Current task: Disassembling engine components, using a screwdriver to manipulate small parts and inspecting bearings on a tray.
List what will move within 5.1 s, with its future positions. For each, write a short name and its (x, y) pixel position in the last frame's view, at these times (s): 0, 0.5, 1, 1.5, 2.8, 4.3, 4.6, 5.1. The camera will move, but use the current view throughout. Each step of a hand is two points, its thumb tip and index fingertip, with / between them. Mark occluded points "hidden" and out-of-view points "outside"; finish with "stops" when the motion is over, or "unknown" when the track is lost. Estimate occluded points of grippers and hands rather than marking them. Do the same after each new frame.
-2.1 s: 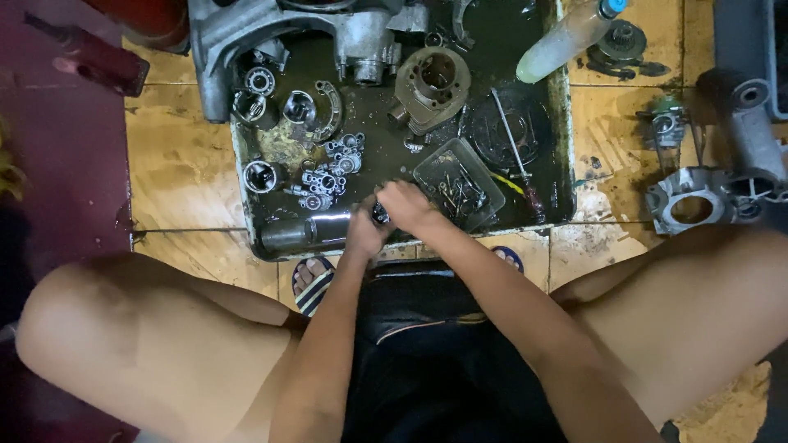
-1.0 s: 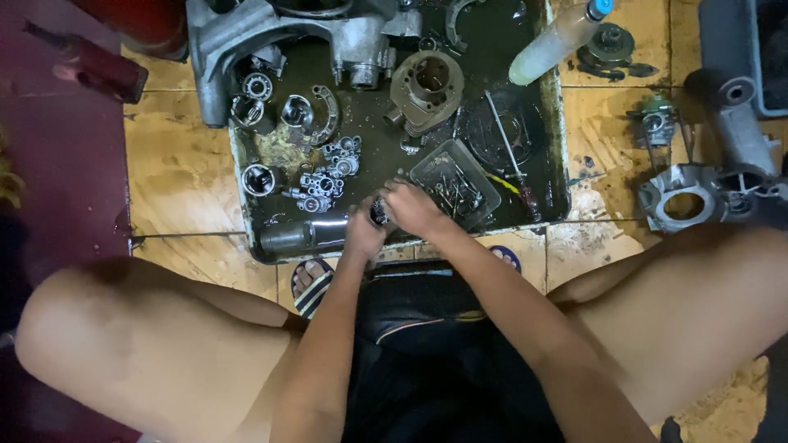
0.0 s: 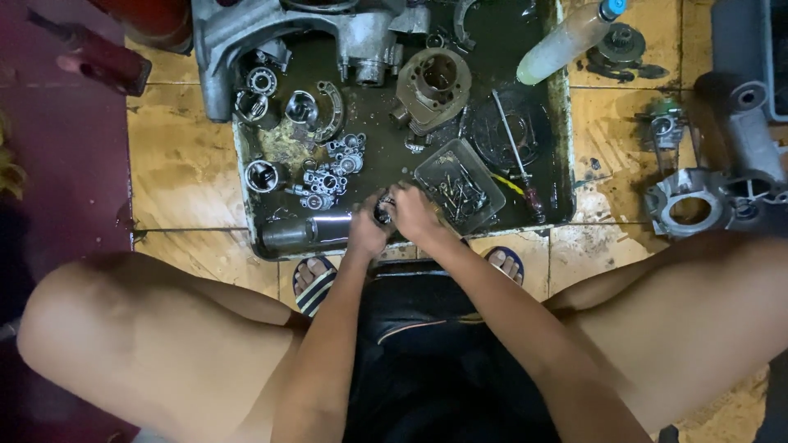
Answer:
long screwdriver with dark red handle: (518, 158) (518, 158) (518, 158) (518, 158) (518, 158) (518, 158) (518, 154) (534, 149)
left hand: (400, 223)/(383, 197) (403, 224)/(381, 199) (401, 227)/(383, 198) (398, 228)/(382, 201) (412, 221)/(385, 197) (388, 206)/(384, 205) (386, 204)/(383, 202) (392, 204)/(382, 198)
right hand: (385, 208)/(390, 202) (390, 207)/(388, 209) (386, 211)/(392, 213) (384, 210)/(391, 208) (453, 247)/(458, 244) (521, 210)/(541, 197) (518, 211)/(538, 199) (550, 197)/(555, 194)

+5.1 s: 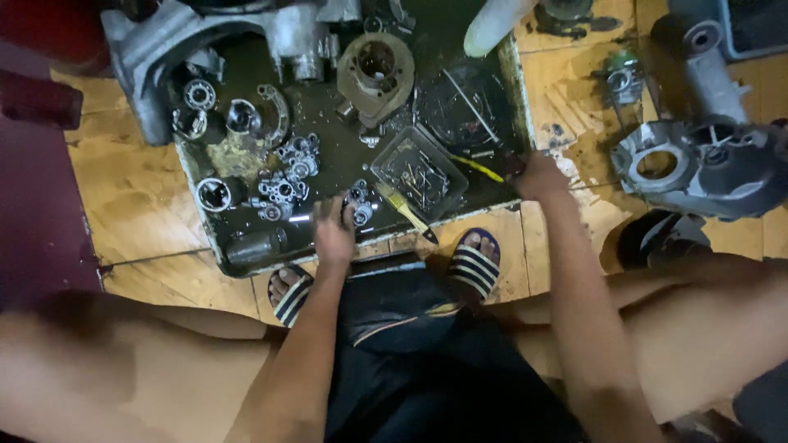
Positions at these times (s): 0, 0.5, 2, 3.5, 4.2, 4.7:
long screwdriver with dark red handle: (488, 130) (570, 99) (357, 179) (361, 190) (354, 204) (346, 193)
right hand: (517, 174)/(522, 170) (599, 86)/(626, 85) (385, 174)/(388, 160) (382, 189)/(387, 170) (366, 225)/(371, 191) (349, 222)/(350, 203)

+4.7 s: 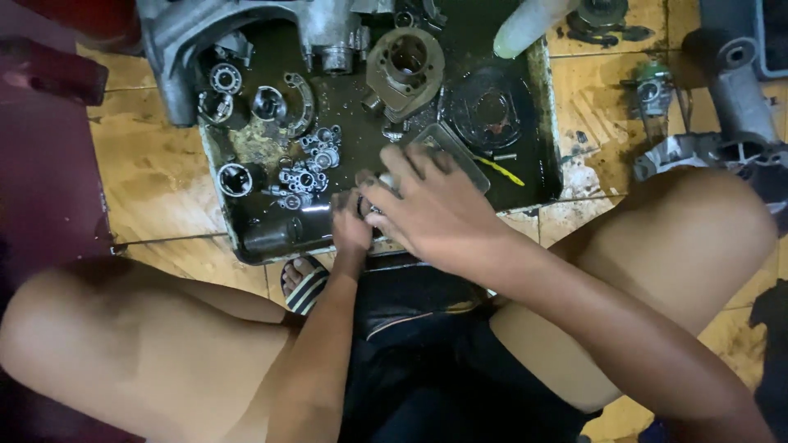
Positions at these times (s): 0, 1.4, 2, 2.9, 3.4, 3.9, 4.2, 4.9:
long screwdriver with dark red handle: (387, 182) hidden hidden hidden hidden hidden (401, 173) hidden
right hand: (380, 213)/(379, 194) (354, 232)/(347, 203) (383, 223)/(359, 199) (386, 225)/(363, 204) (363, 220)/(357, 199) (391, 200)/(380, 180) (398, 203)/(386, 180) (395, 207)/(380, 185)

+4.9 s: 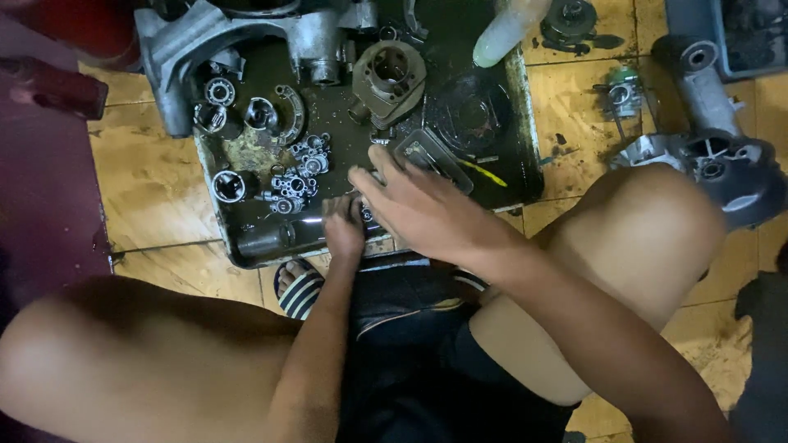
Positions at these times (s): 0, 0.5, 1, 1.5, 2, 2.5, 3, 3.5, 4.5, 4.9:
right hand: (373, 201)/(360, 182) (370, 203)/(355, 185) (340, 203)/(339, 182) (375, 207)/(347, 190) (374, 211)/(339, 186) (342, 202)/(336, 177) (367, 191)/(339, 173) (359, 196)/(340, 191) (359, 193)/(342, 176) (363, 200)/(329, 187)

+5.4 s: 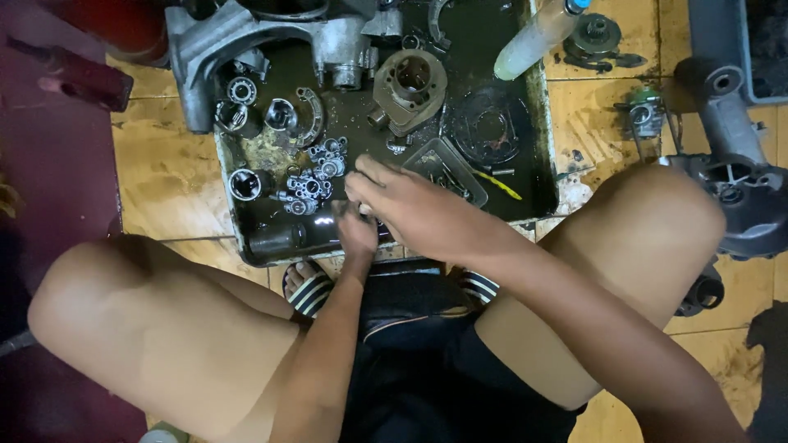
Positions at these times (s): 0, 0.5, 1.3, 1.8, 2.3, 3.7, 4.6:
long screwdriver with dark red handle: hidden hidden hidden (382, 170) (444, 139) (536, 128) (495, 166)
left hand: (370, 211)/(360, 201) (373, 205)/(364, 200) (368, 208)/(362, 199) (369, 210)/(365, 206) (358, 220)/(361, 199) (401, 181)/(410, 181) (376, 195)/(363, 192)
right hand: (369, 210)/(354, 197) (364, 188)/(370, 157) (356, 190)/(392, 163) (391, 186)/(374, 161) (440, 153)/(449, 111) (542, 144)/(549, 120) (529, 223)/(534, 194)

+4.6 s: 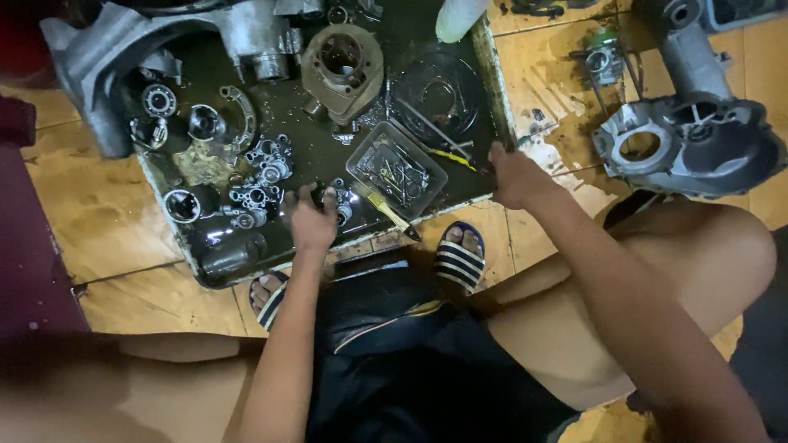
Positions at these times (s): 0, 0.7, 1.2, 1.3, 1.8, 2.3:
left hand: (331, 193)/(318, 190) (354, 206)/(323, 185) (352, 204)/(325, 188) (352, 206)/(325, 188) (354, 206)/(326, 188) (356, 222)/(315, 187)
right hand: (495, 200)/(496, 168) (418, 189)/(412, 181) (434, 195)/(417, 177) (428, 198)/(410, 185) (426, 195)/(404, 186) (420, 202)/(402, 193)

